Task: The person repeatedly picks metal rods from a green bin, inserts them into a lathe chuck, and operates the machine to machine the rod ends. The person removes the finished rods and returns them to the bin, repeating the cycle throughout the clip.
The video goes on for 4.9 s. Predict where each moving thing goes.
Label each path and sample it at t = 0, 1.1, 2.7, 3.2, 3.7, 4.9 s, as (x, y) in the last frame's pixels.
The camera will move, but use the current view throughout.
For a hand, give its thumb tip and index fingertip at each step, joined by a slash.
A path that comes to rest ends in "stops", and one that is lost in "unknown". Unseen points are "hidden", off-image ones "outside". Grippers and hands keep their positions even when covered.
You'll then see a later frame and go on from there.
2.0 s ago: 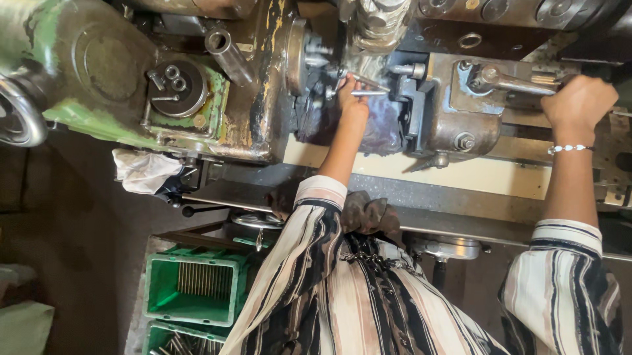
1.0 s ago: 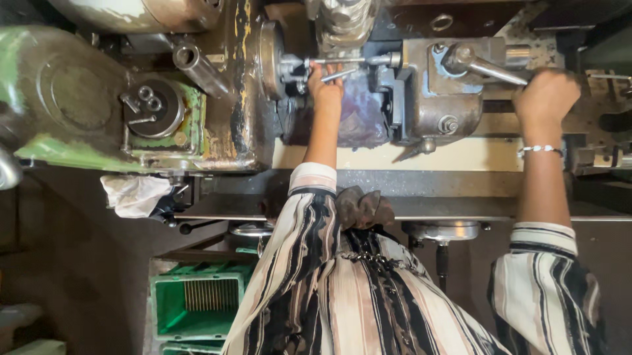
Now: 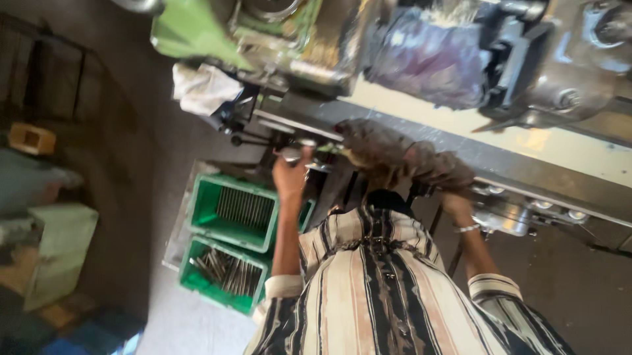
steel rod: (290, 156) (275, 213) hidden hidden hidden hidden
small metal lathe dog clamp: (290, 155) (300, 195) (405, 228) (410, 240) hidden (399, 233)
left hand: (309, 146)/(303, 151) (301, 190)/(299, 199) unknown
right hand: (432, 184)/(434, 178) (309, 192)/(313, 205) (408, 222)/(412, 221) (410, 232)/(414, 229) (421, 238)/(428, 237) (396, 222)/(403, 221)

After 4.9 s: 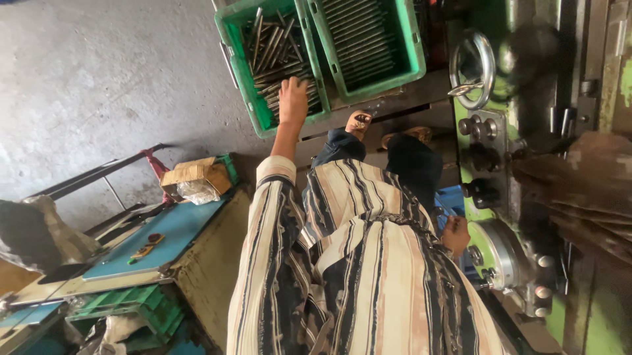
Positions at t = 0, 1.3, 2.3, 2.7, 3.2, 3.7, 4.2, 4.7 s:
steel rod: hidden (449, 176) (485, 187) (488, 177) (544, 210) outside outside outside
small metal lathe dog clamp: (439, 214) (503, 186) (469, 233) (523, 183) (606, 211) outside outside outside
left hand: (306, 89)/(310, 77) (491, 151)/(454, 170) (446, 223)/(471, 211) (493, 154)/(476, 160) (568, 186)/(542, 188) outside/(613, 227) outside outside
right hand: (451, 206)/(454, 211) (479, 190)/(497, 198) (472, 204)/(453, 218) (513, 191)/(523, 190) (549, 216)/(586, 216) outside outside outside

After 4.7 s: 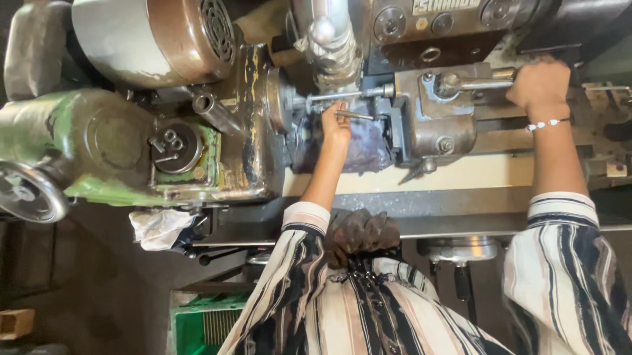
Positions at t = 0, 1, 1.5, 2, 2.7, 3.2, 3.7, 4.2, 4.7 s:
steel rod: (336, 96) (345, 109) (346, 118) (342, 110) (340, 110) (339, 108) (276, 159) (251, 304) (250, 334)
steel rod: (354, 115) (348, 121) (343, 106) (340, 99) (339, 97) (338, 96) (331, 101) hidden hidden
small metal lathe dog clamp: (321, 111) (317, 128) (320, 106) (314, 102) (313, 101) (311, 101) (306, 105) hidden hidden
small metal lathe dog clamp: (309, 101) (320, 108) (316, 126) (310, 121) (308, 123) (306, 122) (274, 155) (250, 303) (246, 335)
left hand: (337, 94)/(335, 90) (326, 96)/(323, 96) (324, 97)/(321, 97) (316, 91)/(316, 93) (315, 91)/(318, 92) (309, 87)/(317, 87) (294, 156)/(279, 150) (269, 283)/(266, 295) (275, 302)/(273, 315)
right hand: (505, 81)/(525, 72) (515, 90)/(531, 90) (516, 88)/(530, 88) (517, 90)/(533, 89) (516, 96)/(533, 95) (515, 93)/(546, 81) (472, 217)/(475, 216) (364, 267)/(366, 269) (294, 290)/(290, 303)

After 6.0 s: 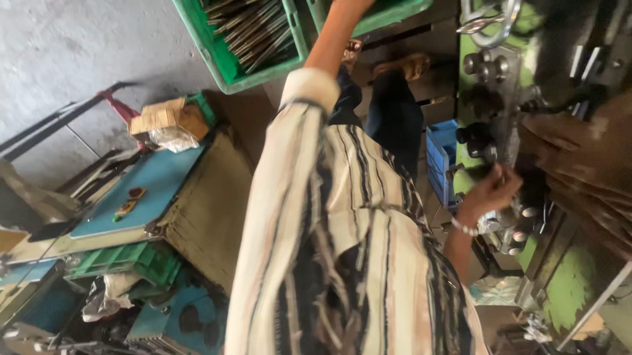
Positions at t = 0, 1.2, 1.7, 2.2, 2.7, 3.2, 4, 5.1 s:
steel rod: hidden hidden hidden hidden (423, 57) (453, 129) (432, 155) (433, 116)
small metal lathe dog clamp: (495, 161) hidden (462, 137) (453, 130) (487, 93) (479, 135) (409, 188) (485, 104)
right hand: (503, 157)/(506, 161) (452, 130)/(456, 134) (473, 139)/(477, 142) (462, 133)/(464, 135) (478, 96)/(484, 100) (458, 151)/(480, 155) (410, 168)/(395, 181) (487, 134)/(505, 128)

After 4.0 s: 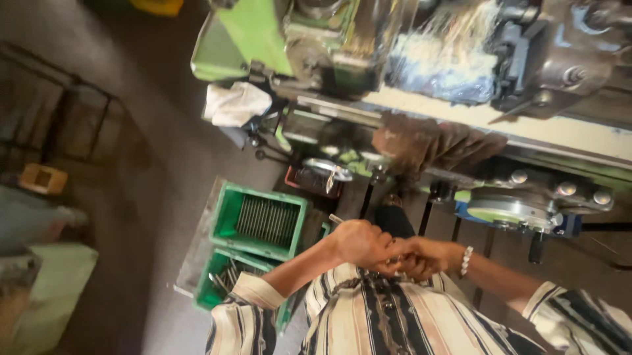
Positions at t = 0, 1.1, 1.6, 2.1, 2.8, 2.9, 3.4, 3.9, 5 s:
steel tailstock lever with black knob: (620, 17) (620, 17) (620, 17) (620, 17) outside outside outside outside outside
steel rod: hidden hidden hidden (473, 7) (473, 7) (473, 7) (475, 29) (470, 24) (463, 19)
steel rod: (357, 233) (365, 216) (409, 150) (475, 60) (481, 32) (481, 25) (473, 41) (471, 18) (468, 12)
small metal lathe dog clamp: hidden hidden hidden hidden (434, 14) (434, 14) (444, 26) (426, 38) (419, 37)
small metal lathe dog clamp: (395, 259) (362, 188) (406, 134) (480, 54) (448, 42) (445, 41) (433, 37) (439, 20) (431, 17)
left hand: (399, 264)/(402, 241) (361, 186)/(359, 198) (421, 134)/(420, 148) (488, 63)/(478, 80) (464, 8)/(461, 11) (464, 1)/(461, 6) (457, 13)/(455, 12) (451, 9)/(443, 10) (437, 6)/(437, 11)
right hand: (392, 249)/(396, 265) (377, 194)/(374, 184) (424, 145)/(433, 139) (510, 53)/(523, 70) outside outside outside outside outside

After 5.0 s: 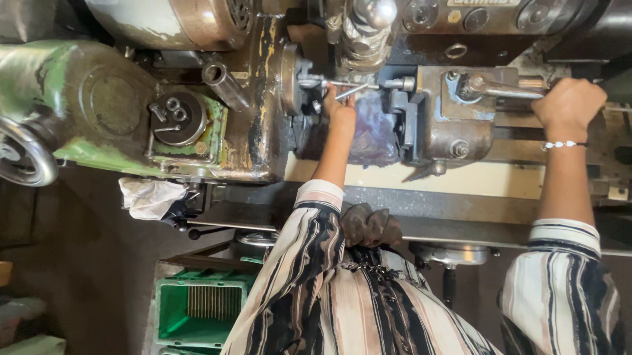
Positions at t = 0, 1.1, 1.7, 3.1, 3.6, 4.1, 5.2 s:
steel rod: (350, 92) (306, 122) (259, 271) hidden hidden hidden hidden
small metal lathe dog clamp: (317, 106) (306, 111) (264, 264) (379, 299) (366, 294) (377, 299) (328, 284)
left hand: (325, 75)/(328, 77) (321, 116)/(306, 112) (276, 258)/(271, 261) unknown
right hand: (536, 99)/(557, 101) (469, 238)/(472, 241) (306, 259)/(305, 269) (377, 272)/(379, 267) (376, 291)/(379, 286) (384, 286)/(387, 282) (334, 277)/(337, 272)

